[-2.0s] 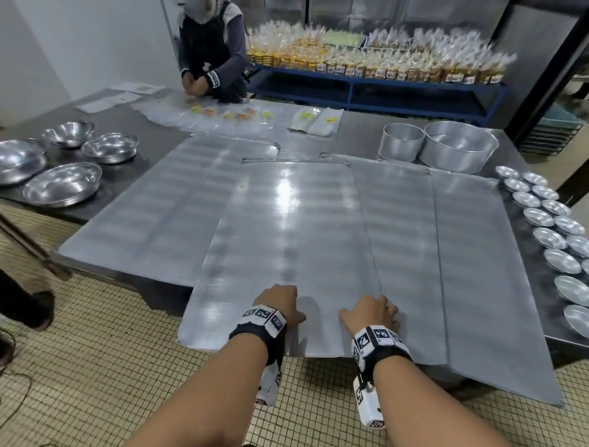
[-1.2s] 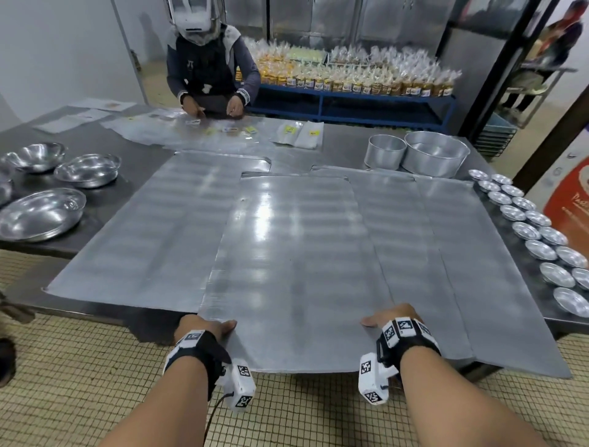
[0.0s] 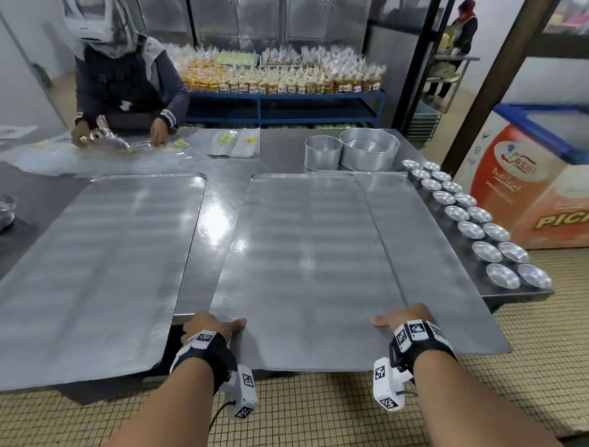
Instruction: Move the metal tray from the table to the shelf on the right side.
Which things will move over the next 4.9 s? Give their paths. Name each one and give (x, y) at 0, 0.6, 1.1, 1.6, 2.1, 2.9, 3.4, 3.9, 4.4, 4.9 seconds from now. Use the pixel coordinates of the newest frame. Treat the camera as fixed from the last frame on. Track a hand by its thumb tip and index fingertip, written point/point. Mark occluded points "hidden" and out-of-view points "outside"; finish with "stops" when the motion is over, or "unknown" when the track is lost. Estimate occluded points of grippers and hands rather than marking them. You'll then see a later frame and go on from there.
flat metal baking tray: (308, 258) (315, 258) (307, 276) (298, 310) (303, 309) (271, 290) (262, 321) outside outside outside
left hand: (250, 318)/(219, 333) (257, 323)/(233, 327) (240, 329)/(220, 342) (220, 372)/(200, 378) (234, 343)/(208, 360) (205, 297)/(182, 304) (194, 309)/(171, 310) (208, 390)/(196, 378) outside/(199, 423) outside
right hand: (369, 323)/(399, 325) (380, 321)/(412, 310) (379, 328)/(401, 332) (378, 380)/(402, 387) (377, 363)/(396, 372) (331, 345)/(357, 368) (318, 423)/outside outside outside unknown

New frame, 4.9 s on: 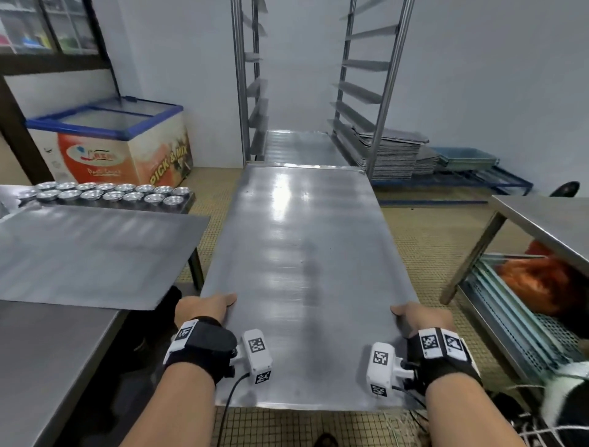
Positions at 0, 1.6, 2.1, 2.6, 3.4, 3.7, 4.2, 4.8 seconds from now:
flat metal baking tray: (308, 272) (311, 147) (312, 137) (311, 136) (313, 125) (313, 122) (316, 117) (315, 117)
left hand: (236, 295)/(216, 308) (267, 169)/(259, 173) (269, 156)/(259, 158) (275, 142)/(258, 147) (289, 175)/(288, 159) (289, 167)/(288, 152) (289, 159)/(288, 145) (289, 156)/(286, 146)
right hand: (396, 309)/(411, 316) (360, 168)/(365, 173) (356, 155)/(359, 158) (352, 149)/(364, 154) (341, 173)/(338, 166) (339, 167)/(332, 158) (337, 159)/(336, 152) (334, 154)/(332, 151)

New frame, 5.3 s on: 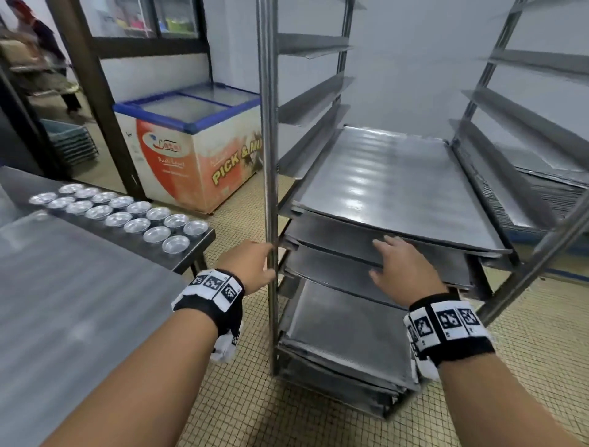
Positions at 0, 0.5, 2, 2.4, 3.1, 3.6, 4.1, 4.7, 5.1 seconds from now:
flat metal baking tray: (64, 313) (64, 313) (50, 374) outside outside outside outside hidden hidden
left hand: (276, 269)/(276, 248) (122, 356)/(108, 341) outside outside unknown
right hand: (371, 267)/(375, 243) (211, 301)/(209, 286) (186, 354)/(203, 321) (120, 436)/(149, 385) outside outside outside outside outside

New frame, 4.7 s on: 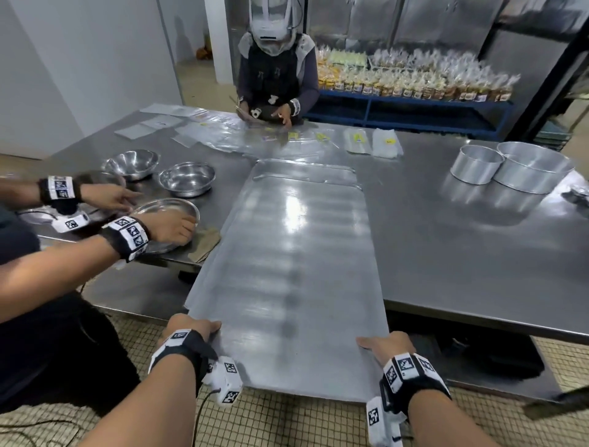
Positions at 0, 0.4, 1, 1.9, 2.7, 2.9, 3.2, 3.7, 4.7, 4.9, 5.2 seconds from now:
flat metal baking tray: (296, 272) (294, 265) (292, 255) (328, 271) (331, 251) (331, 251) (330, 247) (330, 249) (332, 281) (334, 282) (338, 281)
left hand: (223, 325)/(202, 333) (224, 311)/(193, 321) (224, 304)/(197, 313) (260, 316)/(231, 322) (266, 294)/(243, 299) (270, 291)/(245, 297) (269, 286)/(234, 290) (265, 288)/(246, 289) (271, 306)/(254, 313) (275, 300)/(256, 304) (276, 302)/(259, 304)
right hand: (354, 341)/(378, 348) (349, 328)/(376, 334) (344, 322)/(361, 328) (389, 348)/(409, 359) (389, 320)/(408, 329) (389, 315)/(409, 327) (388, 309)/(410, 311) (389, 313)/(409, 322) (411, 322)/(410, 322) (390, 317)/(413, 331) (399, 320)/(416, 328)

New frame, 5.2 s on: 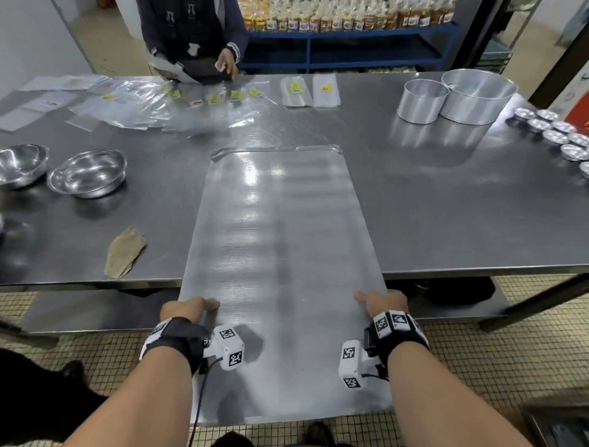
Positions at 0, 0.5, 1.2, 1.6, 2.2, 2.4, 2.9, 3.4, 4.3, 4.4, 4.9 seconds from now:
flat metal baking tray: (283, 267) (285, 266) (401, 339) outside outside outside outside hidden hidden hidden hidden
left hand: (216, 308)/(198, 314) (211, 275)/(196, 281) (306, 275)/(286, 265) (473, 378)/(444, 343) outside outside outside outside unknown
right hand: (353, 296)/(372, 298) (360, 304)/(380, 315) outside unknown

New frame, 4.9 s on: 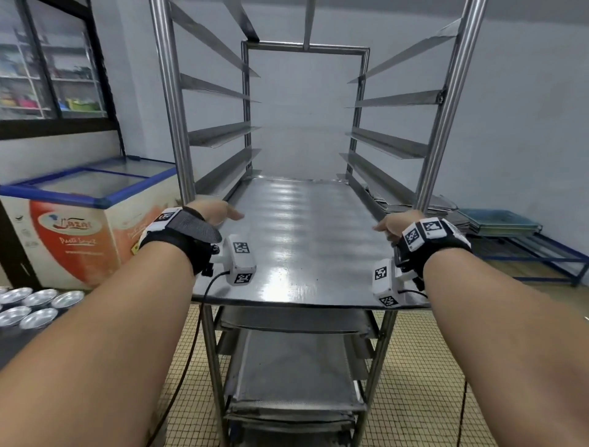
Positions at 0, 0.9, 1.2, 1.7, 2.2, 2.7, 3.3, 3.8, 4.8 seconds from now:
flat metal baking tray: (304, 235) (297, 232) (297, 223) (301, 208) (300, 202) (301, 197) stops
tall steel tray rack: (304, 221) (304, 221) (304, 221) (304, 221) (304, 221) (304, 221) (303, 190) (305, 184) (305, 172)
left hand: (243, 215)/(219, 213) (234, 300)/(248, 286) (239, 276)/(254, 265) (255, 249)/(262, 240) (260, 237)/(265, 227) (257, 245)/(257, 229) (194, 168)/(185, 171) (194, 161)/(185, 173) (215, 152)/(205, 156)
right hand: (367, 236)/(387, 234) (369, 303)/(366, 305) (365, 283)/(356, 284) (357, 250)/(351, 254) (355, 243)/(347, 243) (357, 251)/(352, 231) (419, 180)/(426, 184) (418, 177)/(424, 183) (394, 164)/(399, 168)

